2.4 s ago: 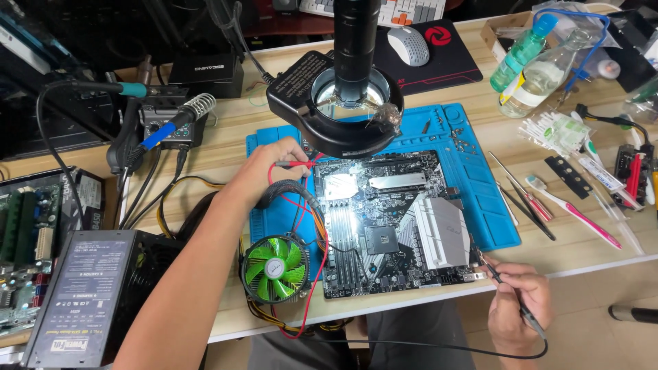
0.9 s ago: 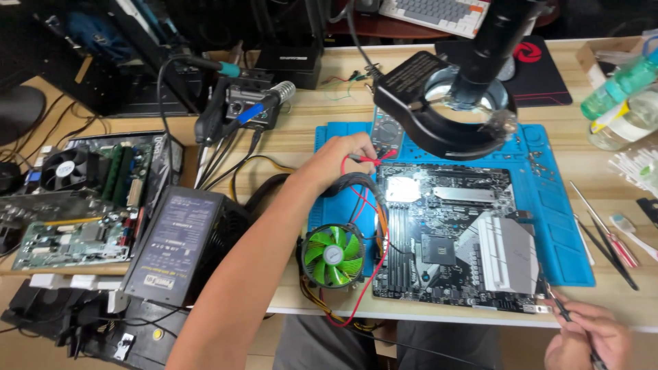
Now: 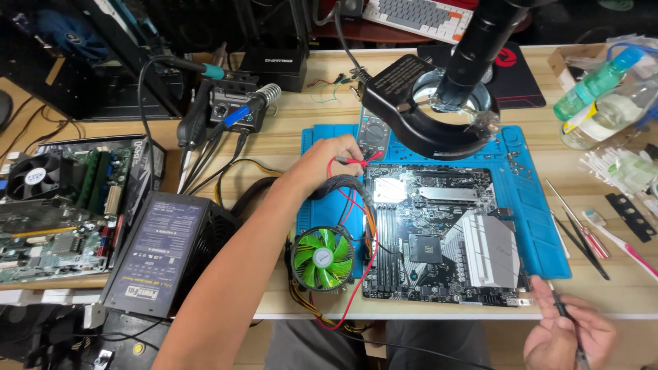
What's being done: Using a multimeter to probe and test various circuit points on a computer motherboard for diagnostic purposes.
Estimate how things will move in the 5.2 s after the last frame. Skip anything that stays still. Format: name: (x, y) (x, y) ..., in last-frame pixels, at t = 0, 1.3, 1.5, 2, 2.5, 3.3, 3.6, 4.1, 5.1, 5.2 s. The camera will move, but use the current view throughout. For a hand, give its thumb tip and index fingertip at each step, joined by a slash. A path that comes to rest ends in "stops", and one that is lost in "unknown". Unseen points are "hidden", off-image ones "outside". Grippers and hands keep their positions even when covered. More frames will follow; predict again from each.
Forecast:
black multimeter probe: (562, 310) (550, 307) (549, 307) (549, 308) (553, 316) (552, 311) stops
right hand: (561, 315)/(571, 312) (547, 308)/(553, 305) stops

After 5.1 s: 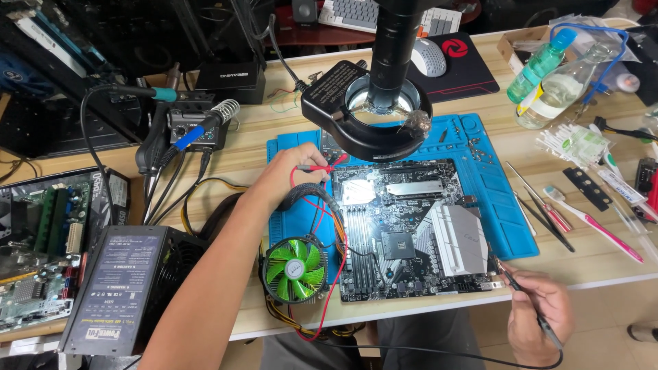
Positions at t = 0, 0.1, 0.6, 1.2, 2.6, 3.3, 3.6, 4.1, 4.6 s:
black multimeter probe: (520, 291) (520, 291) (520, 290) (522, 290) (523, 287) (524, 288) (534, 287) (537, 274) (547, 315)
right hand: (519, 290)/(522, 284) (519, 289)/(521, 284) (518, 290)/(522, 283) (520, 289)/(524, 283) (522, 286)/(525, 282) (522, 286)/(523, 283) (523, 286)/(537, 276) (518, 262)/(518, 250) (524, 295)/(531, 289)

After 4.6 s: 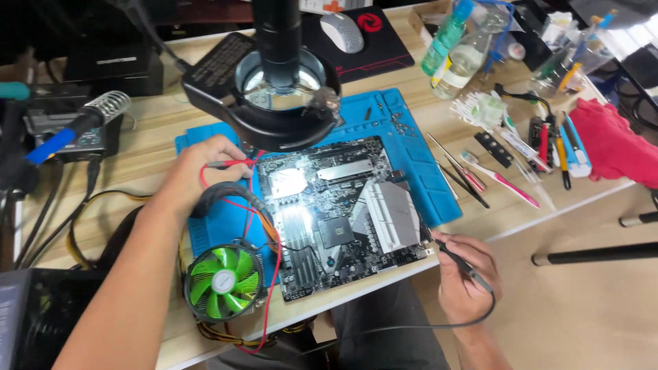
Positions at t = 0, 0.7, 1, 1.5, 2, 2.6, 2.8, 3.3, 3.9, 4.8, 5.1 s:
black multimeter probe: (463, 265) (453, 233) stops
right hand: (443, 252)/(448, 245) (435, 224)/(437, 218) stops

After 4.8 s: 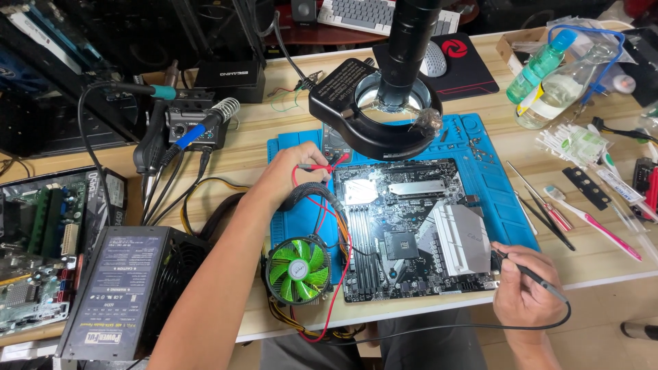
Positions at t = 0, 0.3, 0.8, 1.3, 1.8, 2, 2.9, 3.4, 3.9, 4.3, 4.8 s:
red multimeter probe: (317, 166) (316, 167) (316, 167) (318, 167) (318, 167) (318, 167) (318, 167) (319, 167) (319, 167) (319, 167) (277, 163)
black multimeter probe: (529, 273) (529, 274) (529, 274) (531, 275) (530, 274) (530, 274) (529, 273) (529, 272) (529, 273) (531, 276) (414, 357)
left hand: (327, 177)/(325, 171) (328, 177)/(325, 170) (330, 177)/(327, 169) (330, 176)/(327, 169) (330, 176)/(326, 169) (330, 176)/(327, 168) (328, 177)/(326, 169) (329, 177)/(326, 169) (328, 175)/(327, 169) (327, 175)/(327, 170) (261, 186)/(288, 156)
right hand: (508, 261)/(512, 254) (508, 261)/(512, 254) (508, 261)/(512, 254) (508, 261)/(512, 254) (507, 261)/(513, 254) (507, 261)/(512, 254) (510, 260)/(513, 255) (510, 260)/(514, 255) (509, 260)/(514, 255) (510, 264)/(516, 258) outside/(433, 367)

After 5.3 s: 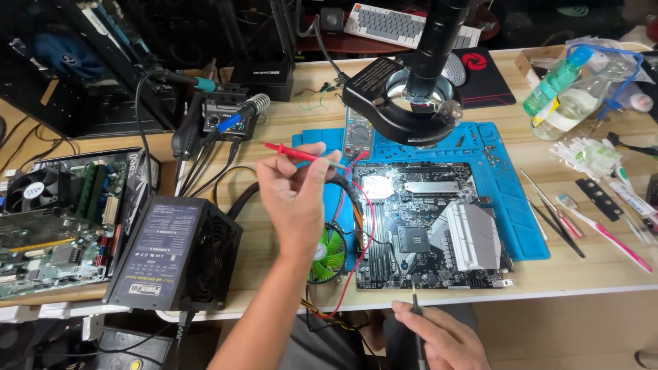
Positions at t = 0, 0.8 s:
red multimeter probe: (298, 155) outside
black multimeter probe: (417, 321) outside
left hand: (320, 164)/(295, 172) outside/(372, 363)
right hand: (414, 351)/(399, 316) outside/(377, 365)

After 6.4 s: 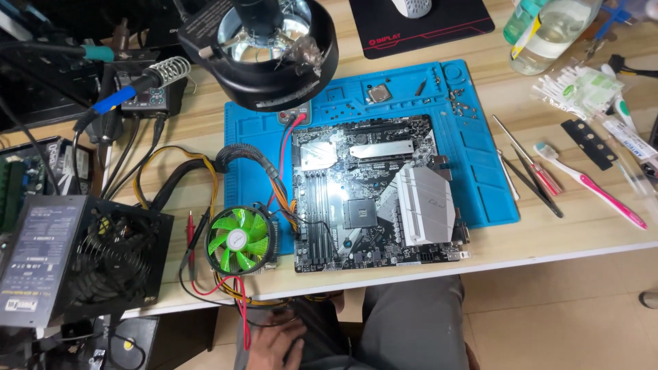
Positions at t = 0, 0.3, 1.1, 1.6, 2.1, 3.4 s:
CPU cooler with green fan: (236, 239) (236, 239) (236, 239) (236, 239) (236, 239) (252, 346)
left hand: (303, 338)/(304, 327) (344, 344)/(344, 322) (347, 325)/(328, 275) (343, 332)/(331, 281) (246, 350)/(216, 313) (258, 327)/(227, 291)
right hand: (465, 347)/(456, 353) (456, 308)/(456, 308) (342, 261)/(346, 260) (362, 257)/(360, 254) (250, 293)/(239, 236) (260, 356)/(283, 335)

